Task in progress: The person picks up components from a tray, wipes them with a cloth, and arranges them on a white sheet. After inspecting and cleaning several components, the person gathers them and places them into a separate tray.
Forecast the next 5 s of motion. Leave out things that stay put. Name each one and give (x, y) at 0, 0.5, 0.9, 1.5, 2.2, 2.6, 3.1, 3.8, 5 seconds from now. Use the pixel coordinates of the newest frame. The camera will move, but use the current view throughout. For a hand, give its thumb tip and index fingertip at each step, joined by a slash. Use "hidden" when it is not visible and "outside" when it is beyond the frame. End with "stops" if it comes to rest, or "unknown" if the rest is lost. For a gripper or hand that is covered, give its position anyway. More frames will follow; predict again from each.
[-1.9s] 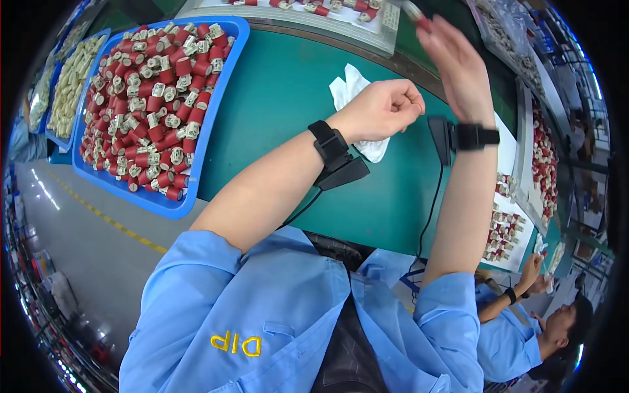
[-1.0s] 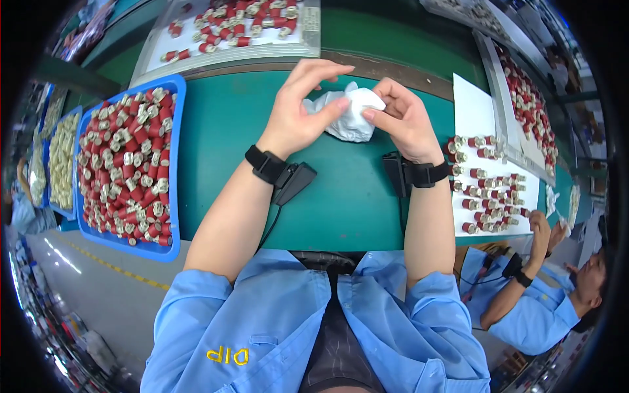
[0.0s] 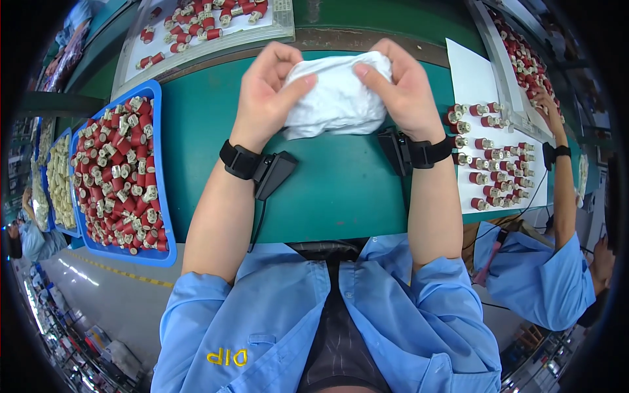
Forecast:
white wiping cloth: (336, 95) (336, 117) (346, 119) (348, 132) (341, 102) (327, 93) (328, 87) (298, 74) (321, 94)
left hand: (314, 80)/(305, 66) (353, 127)/(359, 77) (348, 139)/(345, 121) (346, 168)/(352, 145) (339, 99)/(339, 83) (322, 78)/(323, 62) (327, 76)/(328, 62) (308, 66)/(314, 54) (336, 90)/(335, 95)
right hand: (350, 76)/(354, 75) (330, 115)/(326, 107) (345, 92)/(346, 82) (338, 84)/(339, 77) (341, 111)/(338, 102) (336, 119)/(328, 104) (344, 79)/(343, 79) (317, 100)/(329, 97) (438, 107)/(462, 100)

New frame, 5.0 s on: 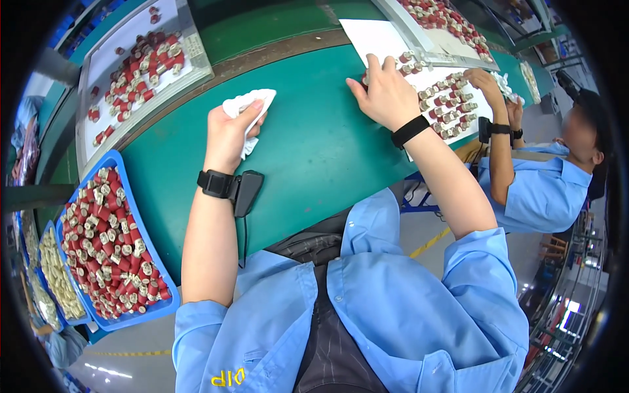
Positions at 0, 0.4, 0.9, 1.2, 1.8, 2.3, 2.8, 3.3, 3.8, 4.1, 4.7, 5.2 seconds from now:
white wiping cloth: (250, 110) (261, 101) (233, 94) (209, 95) (213, 94) (215, 93) (224, 87) (221, 86) (217, 91) (217, 93) (212, 95) (217, 94)
red component with metal top: hidden hidden (344, 122) (291, 107) hidden hidden hidden hidden (292, 111) stops
left hand: (260, 101)/(262, 106) (271, 96)/(275, 103) (240, 85)/(247, 93) (216, 83)/(225, 86) (219, 84)/(227, 86) (221, 82)/(228, 83) (229, 80)/(237, 80) (226, 79)/(234, 78) (223, 81)/(231, 83) (223, 83)/(232, 85) (221, 85)/(227, 84) (238, 86)/(238, 85)
right hand: (354, 79)/(373, 64) (368, 76)/(382, 72) (310, 79)/(325, 68) (253, 81)/(264, 64) (252, 91)/(259, 76) (252, 92)/(255, 75) (244, 90)/(242, 63) (245, 86)/(241, 63) (262, 55)/(254, 37) (251, 100)/(239, 70) (256, 72)/(247, 46) (268, 66)/(259, 68)

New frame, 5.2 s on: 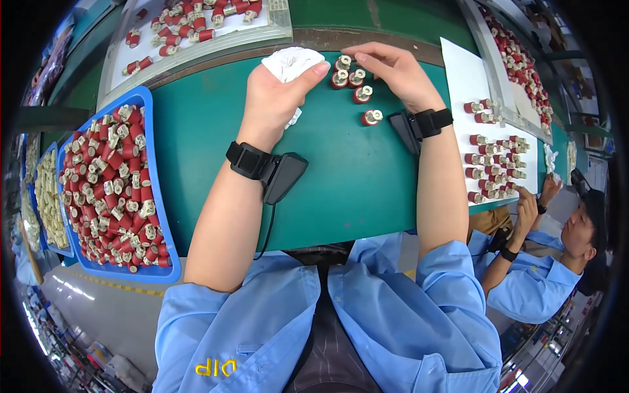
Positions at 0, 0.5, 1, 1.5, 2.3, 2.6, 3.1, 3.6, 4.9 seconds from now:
red component with metal top: (371, 118) (371, 118) (371, 118) (371, 118) (371, 118) (371, 118) (371, 118) (371, 118) (378, 96)
right hand: (359, 56)/(346, 53) (371, 63)/(362, 47) (365, 112)/(354, 46) (356, 87)/(354, 42) (357, 64)/(358, 33) (350, 53)/(356, 28) (346, 51)/(363, 23) (348, 63)/(362, 30) (359, 102)/(368, 75)

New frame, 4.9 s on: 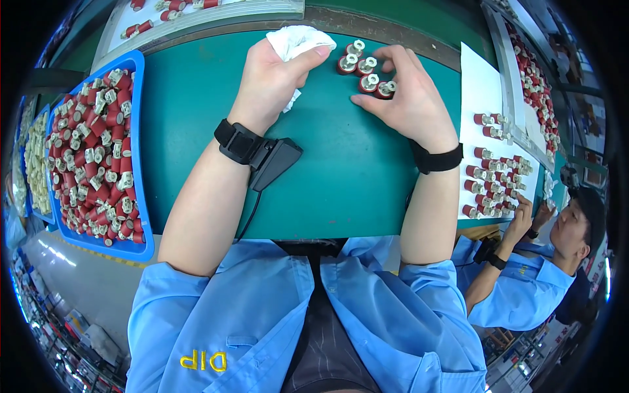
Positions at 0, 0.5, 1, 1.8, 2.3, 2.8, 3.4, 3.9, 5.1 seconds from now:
white wiping cloth: (299, 43) (296, 44) (297, 45) (292, 44) (293, 48) (303, 62) stops
red component with metal top: (366, 67) (371, 66) (383, 75) (364, 96) (374, 85) (358, 80) (338, 67) (338, 75) (336, 79)
red component with metal top: (369, 84) (377, 81) (402, 91) (385, 110) (395, 100) (395, 102) (390, 104) (451, 172) (471, 181)
red component with metal top: (385, 89) hidden hidden hidden hidden hidden (387, 122) hidden hidden
left hand: (324, 53)/(326, 44) (324, 52)/(325, 45) (324, 52)/(324, 46) (311, 48)/(316, 50) (300, 47)/(313, 47) (302, 65)/(313, 56) (304, 63)/(329, 67) (308, 69)/(330, 69) (307, 71)/(325, 72)
right hand: (364, 92)/(378, 65) (363, 80)/(374, 60) (369, 77)/(382, 63) (355, 83)/(363, 82) (356, 82)/(381, 77) (340, 91)/(369, 74) (365, 76)/(372, 62) (508, 175)/(457, 174) (506, 173)/(477, 157)

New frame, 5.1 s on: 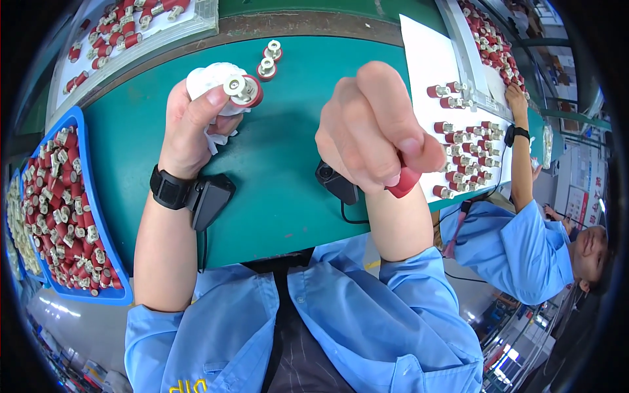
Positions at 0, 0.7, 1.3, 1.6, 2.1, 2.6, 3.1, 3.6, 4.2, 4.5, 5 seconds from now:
white wiping cloth: (213, 85) (215, 84) (218, 84) (219, 83) (219, 83) (220, 82) (213, 72) (199, 61) (180, 65) (197, 58) (198, 56)
red component with metal top: (244, 90) (247, 87) (252, 90) (254, 89) (254, 90) (258, 85) (330, 49) (301, 63) outside hidden hidden
red component with metal top: (403, 180) (404, 164) (403, 160) (417, 156) (426, 156) (355, 123) (329, 96) hidden hidden hidden hidden
red component with metal top: hidden (396, 179) (397, 177) (408, 174) (417, 173) (364, 145) (338, 118) hidden hidden hidden hidden
left hand: (214, 91)/(241, 83) (218, 87)/(244, 83) (224, 91)/(248, 80) (225, 92)/(247, 81) (226, 92)/(248, 80) (230, 84)/(251, 80) (238, 61)/(245, 68) (219, 41)/(222, 60) (192, 41)/(202, 52) (207, 38)/(213, 52) (208, 38)/(211, 53)
right hand: (460, 155)/(414, 142) (458, 138)/(417, 130) (441, 118)/(395, 106) (462, 119)/(425, 117) (477, 117)/(431, 110) (385, 92)/(338, 64) (295, 75)/(296, 47) (273, 79)/(285, 41) outside unknown

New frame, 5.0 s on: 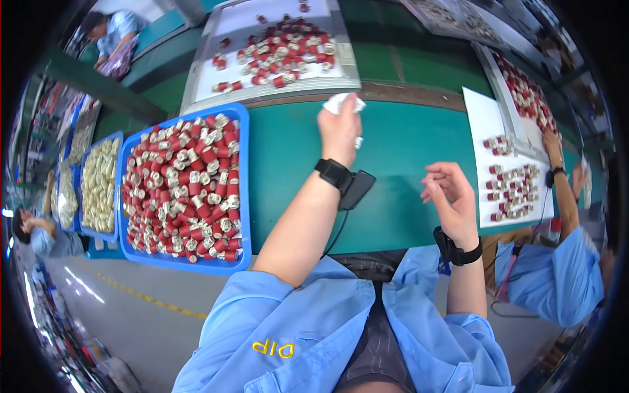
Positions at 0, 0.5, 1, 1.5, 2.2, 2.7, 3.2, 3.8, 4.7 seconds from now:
white wiping cloth: (344, 105) (361, 116) (435, 151) (454, 160) (453, 160) (453, 159) (433, 155) stops
red component with metal top: hidden hidden (267, 167) (267, 167) (262, 37) hidden hidden hidden hidden
left hand: (352, 95)/(354, 106) (370, 105)/(369, 114) (446, 151)/(443, 154) (458, 167)/(457, 166) (461, 171)/(456, 175) (459, 167)/(455, 170) (444, 159)/(438, 160) stops
right hand: (429, 184)/(427, 169) (471, 234)/(470, 229) (512, 235)/(510, 233) (384, 207)/(373, 194) (294, 81)/(285, 38) (464, 184)/(480, 152) (533, 222)/(530, 222) (532, 191)/(525, 191) (535, 201)/(529, 209)

